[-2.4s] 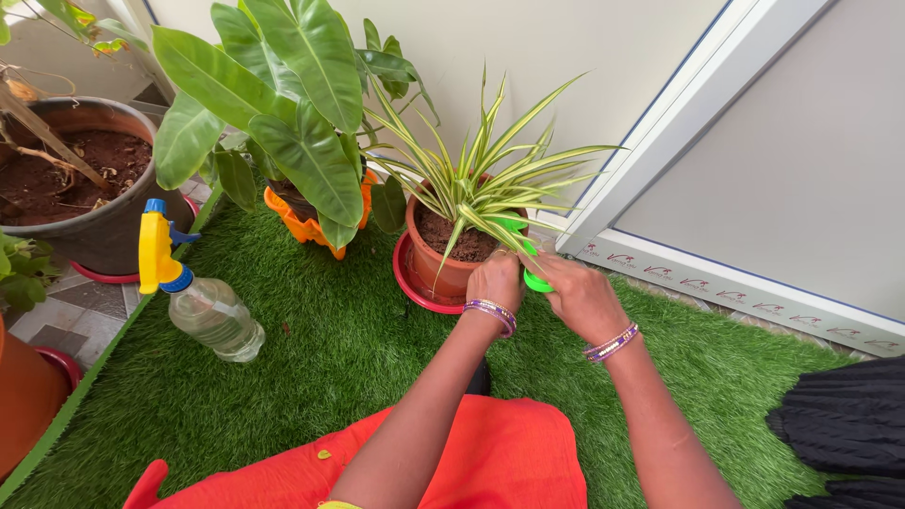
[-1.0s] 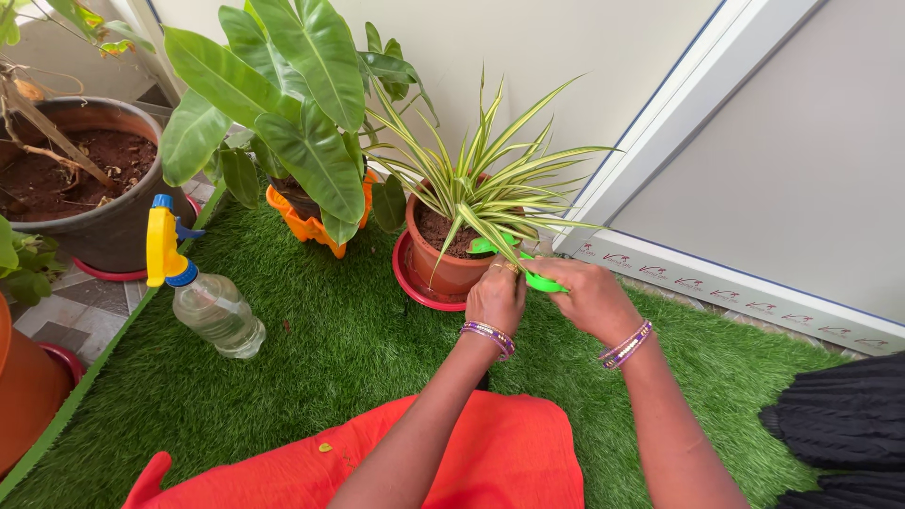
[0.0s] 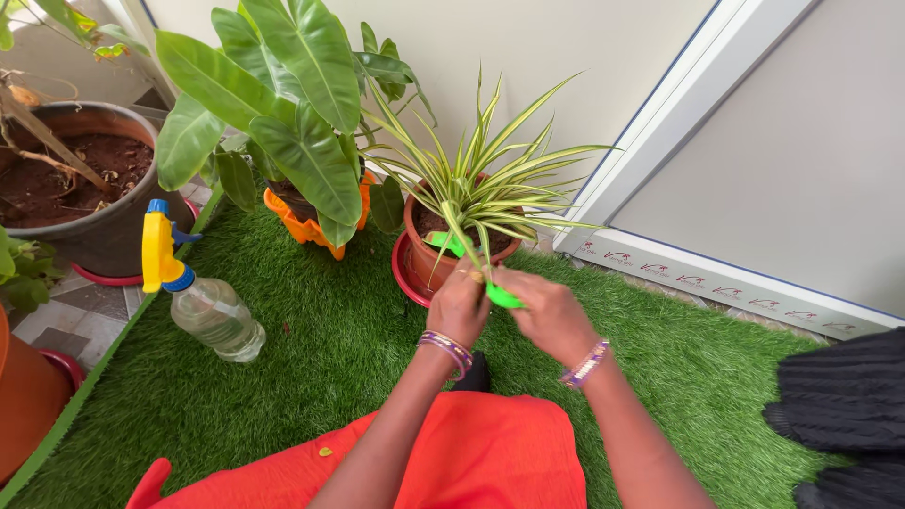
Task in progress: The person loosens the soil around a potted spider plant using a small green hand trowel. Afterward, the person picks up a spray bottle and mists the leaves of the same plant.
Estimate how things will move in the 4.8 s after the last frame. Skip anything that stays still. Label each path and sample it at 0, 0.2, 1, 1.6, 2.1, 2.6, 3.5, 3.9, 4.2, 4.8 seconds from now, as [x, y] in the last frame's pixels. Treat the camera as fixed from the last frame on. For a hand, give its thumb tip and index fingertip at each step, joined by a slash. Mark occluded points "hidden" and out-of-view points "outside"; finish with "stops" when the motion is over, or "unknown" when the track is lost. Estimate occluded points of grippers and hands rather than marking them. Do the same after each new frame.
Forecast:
small green hand trowel: [472, 264] [466, 258] [451, 257] [465, 285] [462, 275] [456, 285] [331, 307] [317, 308] stops
left hand: [489, 285]/[489, 260] [485, 283]/[482, 256] [466, 285]/[468, 252] [473, 311]/[477, 276] [472, 320]/[475, 281] [468, 322]/[473, 282] [349, 339]/[349, 308] stops
right hand: [509, 302]/[487, 268] [495, 297]/[480, 263] [477, 303]/[462, 267] [487, 336]/[471, 299] [490, 343]/[471, 305] [474, 343]/[469, 309] [382, 321]/[379, 310] [366, 318]/[362, 315] [363, 318]/[361, 317] [368, 324]/[387, 309]

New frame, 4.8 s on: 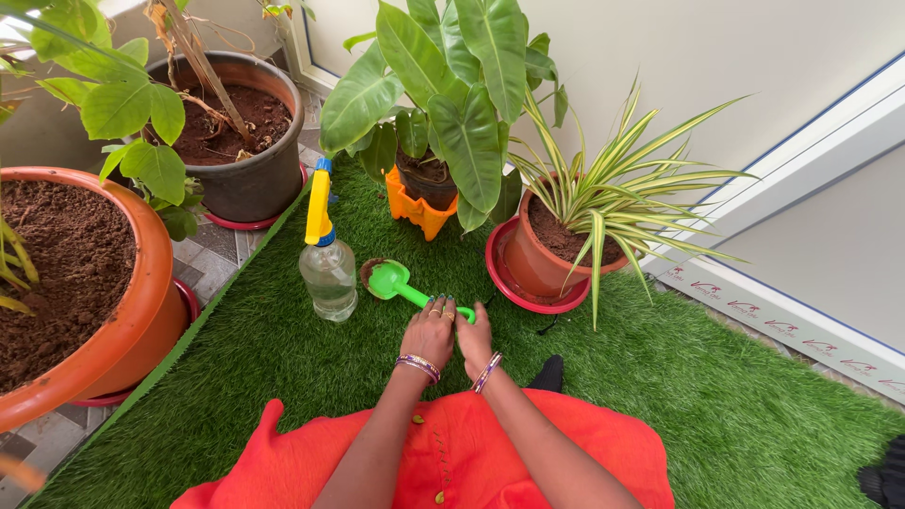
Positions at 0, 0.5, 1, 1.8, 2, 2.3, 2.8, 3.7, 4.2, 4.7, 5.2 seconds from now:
clear spray bottle with yellow and blue trigger: [327, 259] [327, 259] [327, 259] [326, 258] [326, 256] [337, 259] [351, 270] [550, 320] [711, 373] [699, 389] [667, 371]
left hand: [447, 325]/[448, 301] [432, 327]/[431, 284] [389, 296]/[376, 262] [327, 259]/[301, 233] [330, 257]/[301, 226] [338, 258]/[319, 235] [350, 280]/[330, 247] [564, 354]/[562, 288] [559, 279]/[561, 268] [560, 241]/[585, 252] [573, 224]/[598, 245]
right hand: [457, 314]/[474, 303] [431, 307]/[429, 285] [385, 289]/[380, 260] [329, 261]/[346, 222] [318, 258]/[342, 214] [314, 257]/[357, 188] [334, 262]/[354, 213] [557, 300]/[568, 259] [747, 357]/[743, 309] [731, 366]/[708, 326] [690, 339]/[668, 314]

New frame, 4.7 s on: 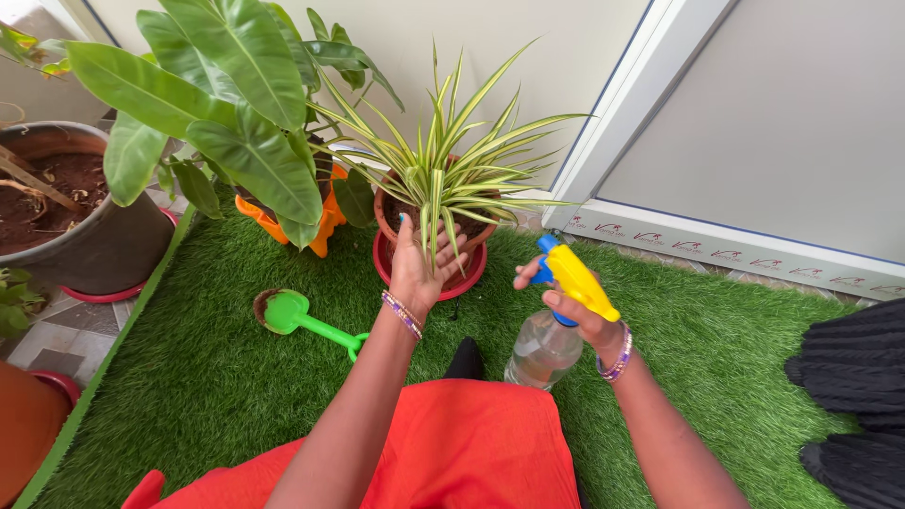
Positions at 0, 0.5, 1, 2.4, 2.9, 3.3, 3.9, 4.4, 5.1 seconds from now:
clear spray bottle with yellow and blue trigger: [554, 325] [531, 313] [524, 307] [517, 307] [528, 306] [531, 309] [530, 302] [529, 309] [523, 309]
left hand: [403, 217]/[443, 219] [403, 197]/[450, 208] [442, 207]/[454, 212] stops
right hand: [548, 299]/[528, 265] [517, 282]/[500, 263] [509, 269]/[499, 262] [498, 304]/[496, 258] [497, 284]/[495, 256] [500, 272]/[501, 262] [500, 265]/[503, 256] [498, 274]/[500, 262] [526, 287]/[521, 256]

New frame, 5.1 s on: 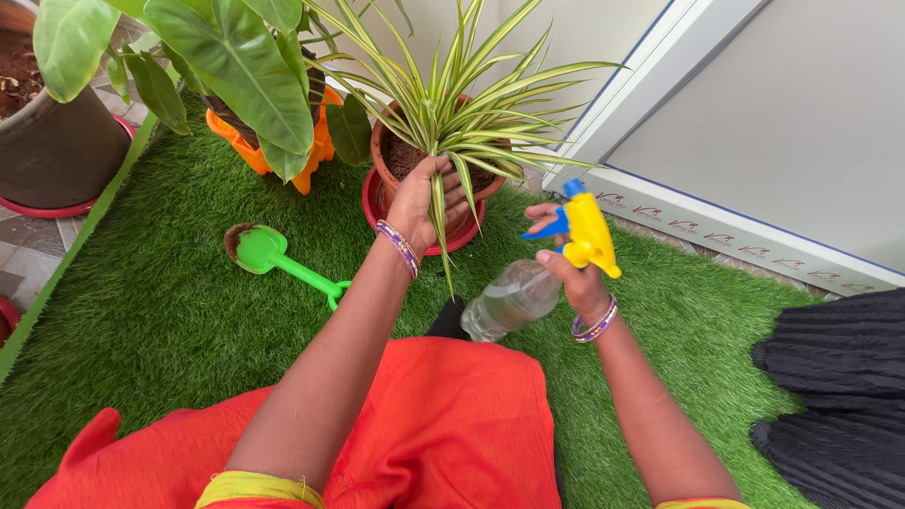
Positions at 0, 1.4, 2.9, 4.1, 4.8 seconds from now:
clear spray bottle with yellow and blue trigger: [534, 277] [553, 275] [564, 283] [542, 296] [545, 293]
left hand: [441, 156]/[455, 163] [442, 156]/[460, 165] [441, 169]/[445, 169] [429, 167]/[432, 164] [389, 140]/[417, 158]
right hand: [538, 254]/[535, 219] [512, 214]/[515, 200] [530, 218]/[536, 212] [503, 245]/[513, 252] [512, 244]/[517, 245]

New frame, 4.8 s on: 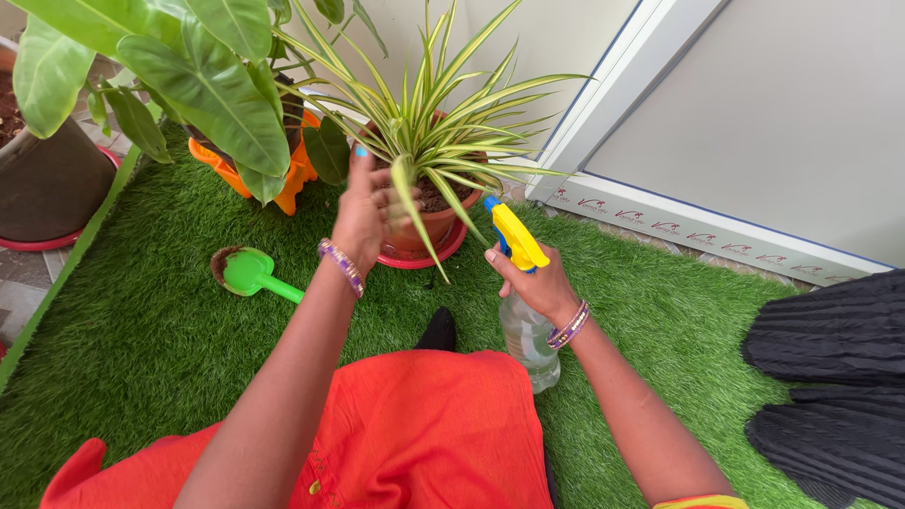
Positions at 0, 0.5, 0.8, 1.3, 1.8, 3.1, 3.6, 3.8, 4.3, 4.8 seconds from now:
clear spray bottle with yellow and blue trigger: [525, 304] [532, 304] [533, 304] [521, 294] [503, 288] [526, 298] [524, 306] [518, 306] [509, 306] [502, 296]
left hand: [365, 161]/[394, 176] [431, 179]/[362, 128] [447, 141]/[374, 85] [433, 133]/[394, 99] [409, 140]/[391, 131] [409, 144]/[395, 132] [407, 144]/[394, 132] [407, 143]/[393, 131] [407, 145]/[392, 130] [413, 141]/[400, 117]
right hand: [489, 257]/[496, 257] [491, 262]/[499, 261] [496, 260]/[504, 261] [479, 251]/[490, 253] [467, 247]/[478, 247] [499, 249]/[508, 249] [495, 258]/[505, 258] [487, 264]/[495, 261] [473, 271]/[480, 265] [469, 263]/[475, 253]

